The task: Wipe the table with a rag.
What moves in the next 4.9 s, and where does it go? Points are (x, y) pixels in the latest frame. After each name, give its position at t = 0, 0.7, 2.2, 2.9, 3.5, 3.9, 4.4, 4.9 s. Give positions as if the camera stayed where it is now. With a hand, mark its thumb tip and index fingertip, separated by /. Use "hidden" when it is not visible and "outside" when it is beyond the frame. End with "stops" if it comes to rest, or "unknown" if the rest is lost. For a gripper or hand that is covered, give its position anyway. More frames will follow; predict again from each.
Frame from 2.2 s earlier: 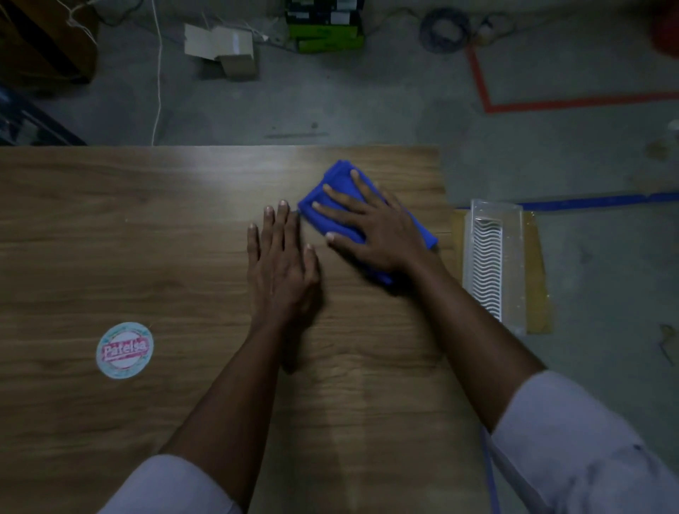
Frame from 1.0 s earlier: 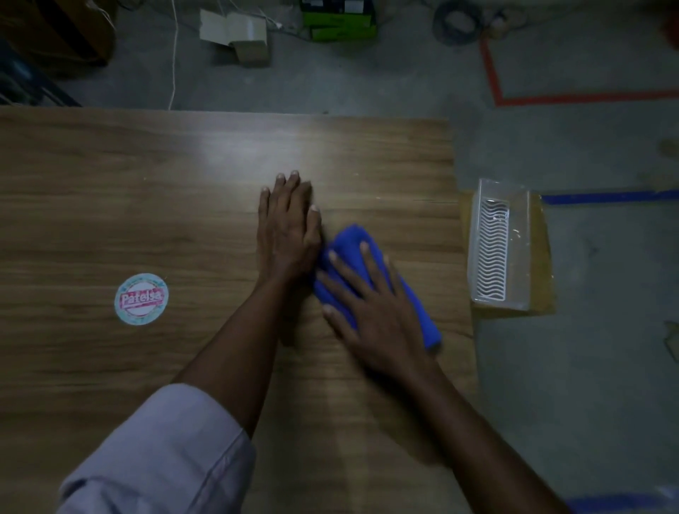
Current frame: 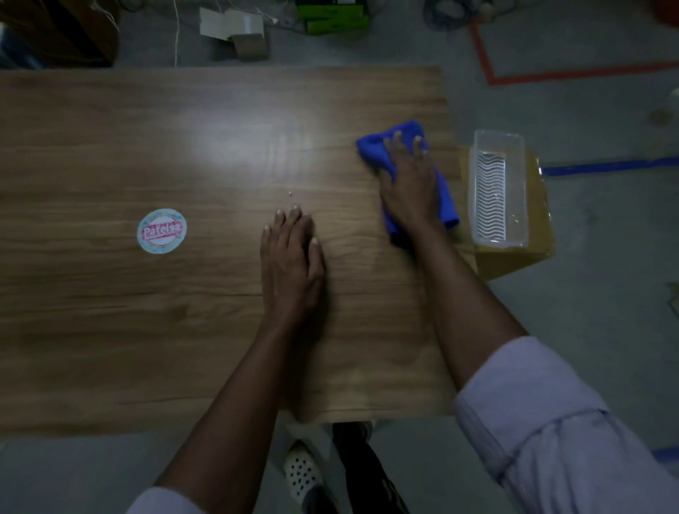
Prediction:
blue cloth rag: (408, 180) (367, 256) (256, 366) (286, 298) (364, 240) (263, 283) (300, 199) (327, 184)
left hand: (311, 243)/(304, 218) (302, 283)/(300, 253) (219, 384)/(209, 337) (227, 318)/(217, 272) (255, 321)/(234, 280) (220, 305)/(192, 267) (244, 204)/(224, 176) (261, 210)/(236, 177)
right hand: (384, 175)/(389, 142) (347, 276)/(324, 250) (223, 375)/(227, 331) (246, 301)/(253, 261) (320, 233)/(341, 202) (221, 310)/(217, 274) (260, 207)/(265, 173) (284, 186)/(297, 151)

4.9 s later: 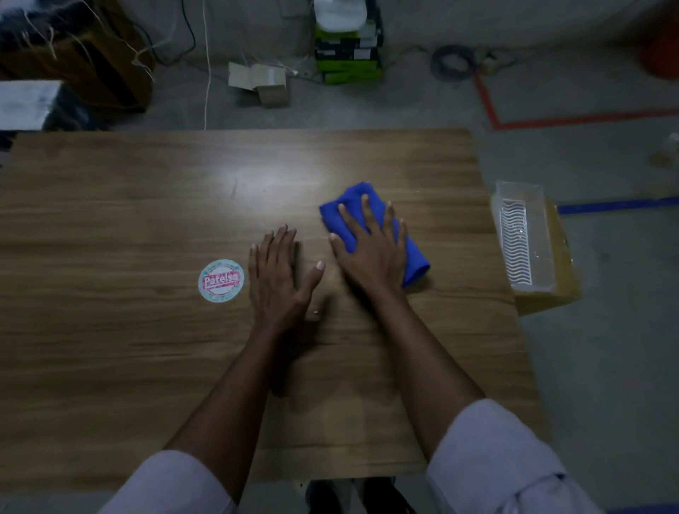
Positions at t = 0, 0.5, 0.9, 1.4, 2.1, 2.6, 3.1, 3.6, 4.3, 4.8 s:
blue cloth rag: (372, 236) (419, 260) (334, 227) (377, 184) (364, 157) (439, 151) (383, 172) (404, 164) (421, 233) (375, 365)
left hand: (316, 263)/(291, 231) (298, 248)/(294, 230) (305, 198)/(298, 180) (326, 201)/(304, 172) (327, 201)/(303, 176) (327, 203)/(301, 180) (329, 202)/(295, 174) (317, 199)/(301, 182) (286, 301)/(288, 280) (303, 373)/(301, 342)
right hand: (333, 238)/(345, 206) (386, 240)/(402, 219) (298, 236)/(297, 208) (344, 178)/(358, 154) (332, 154)/(342, 133) (409, 141)/(423, 124) (358, 176)/(349, 162) (373, 166)/(371, 151) (388, 227)/(387, 210) (341, 379)/(330, 354)

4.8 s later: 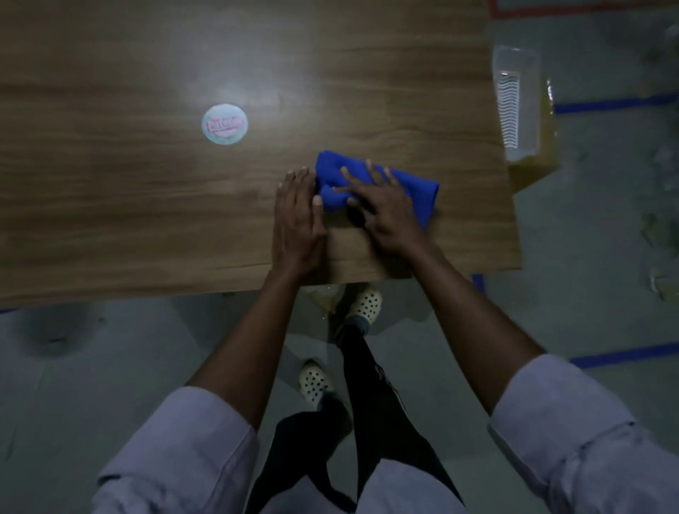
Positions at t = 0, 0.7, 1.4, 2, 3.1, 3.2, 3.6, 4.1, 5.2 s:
blue cloth rag: (377, 191) (358, 285) (358, 228) (394, 206) (302, 170) (342, 173) (309, 97) (375, 73) (317, 64)
left hand: (313, 196)/(308, 177) (290, 256)/(282, 234) (256, 222)/(250, 200) (252, 194)/(250, 176) (251, 100)/(243, 89) (252, 101)/(245, 88) (271, 63)/(263, 54) (279, 53)/(264, 29) (276, 36)/(249, 17)
right hand: (347, 202)/(335, 187) (332, 295)/(321, 274) (320, 218)/(346, 182) (366, 189)/(386, 156) (271, 181)/(266, 141) (314, 171)/(315, 134) (282, 87)/(287, 48) (350, 60)/(364, 32) (292, 66)/(292, 30)

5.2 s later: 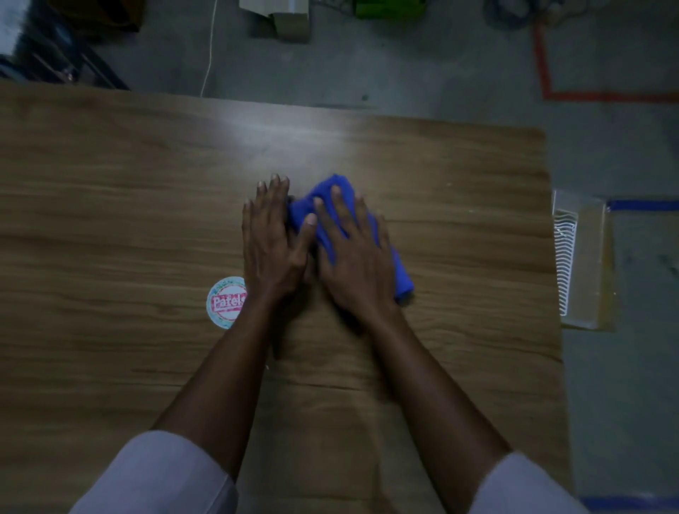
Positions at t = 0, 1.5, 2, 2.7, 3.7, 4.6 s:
blue cloth rag: (350, 240) (421, 220) (361, 209) (365, 195) (375, 144) (355, 248)
left hand: (305, 215)/(278, 182) (312, 214)/(284, 180) (308, 212)/(282, 180) (312, 214)/(284, 182) (311, 213)/(278, 180) (293, 222)/(284, 197)
right hand: (320, 241)/(326, 199) (392, 205)/(411, 171) (329, 211)/(336, 173) (334, 200)/(340, 165) (346, 136)/(346, 102) (323, 265)/(310, 227)

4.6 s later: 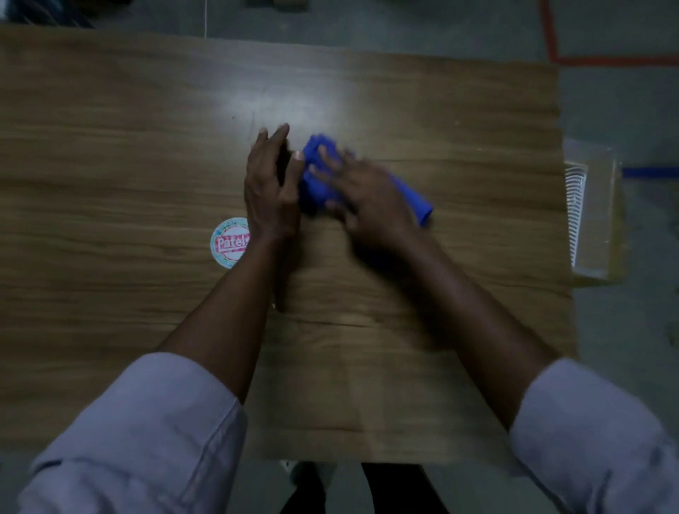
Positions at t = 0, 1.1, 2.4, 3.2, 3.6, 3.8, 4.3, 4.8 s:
blue cloth rag: (361, 185) (382, 341) (389, 372) (423, 372) (271, 485) (384, 399) (226, 460) (284, 278)
left hand: (297, 155)/(287, 134) (265, 355)/(259, 312) (244, 394)/(249, 352) (223, 386)/(243, 360) (172, 410)/(188, 371) (181, 387)/(193, 348) (145, 384)/(162, 347) (165, 316)/(165, 277)
right hand: (329, 204)/(315, 165) (358, 332)/(347, 290) (370, 361)/(363, 320) (404, 349)/(410, 321) (270, 460)/(272, 436) (345, 373)/(372, 328) (231, 435)/(231, 416) (253, 275)/(255, 232)

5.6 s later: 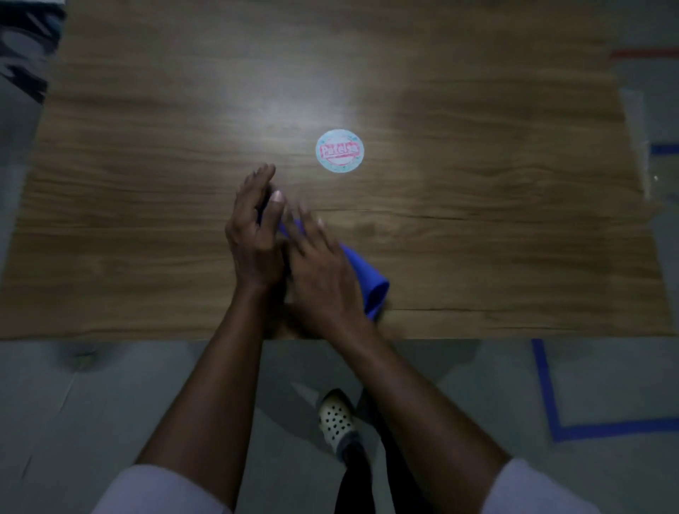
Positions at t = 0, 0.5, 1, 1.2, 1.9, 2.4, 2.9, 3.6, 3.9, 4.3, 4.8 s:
blue cloth rag: (332, 267) (449, 211) (441, 237) (449, 173) (450, 91) (432, 76) (422, 118) (402, 77) (465, 91) (421, 57) (328, 32)
left hand: (276, 195)/(272, 175) (319, 209)/(304, 177) (305, 190)/(285, 175) (313, 155)/(294, 138) (322, 56)/(305, 49) (322, 58)/(306, 48) (320, 56)/(298, 43) (348, 46)/(326, 40) (370, 52)/(350, 43) (343, 9)/(330, 9) (303, 3)/(287, 2)
right hand: (288, 269)/(282, 222) (409, 189)/(430, 162) (410, 210)/(444, 172) (425, 142)/(462, 113) (430, 66)/(460, 36) (403, 48)/(436, 23) (397, 91)/(409, 81) (380, 47)/(390, 34) (454, 51)/(484, 46) (416, 10)/(430, 3) outside

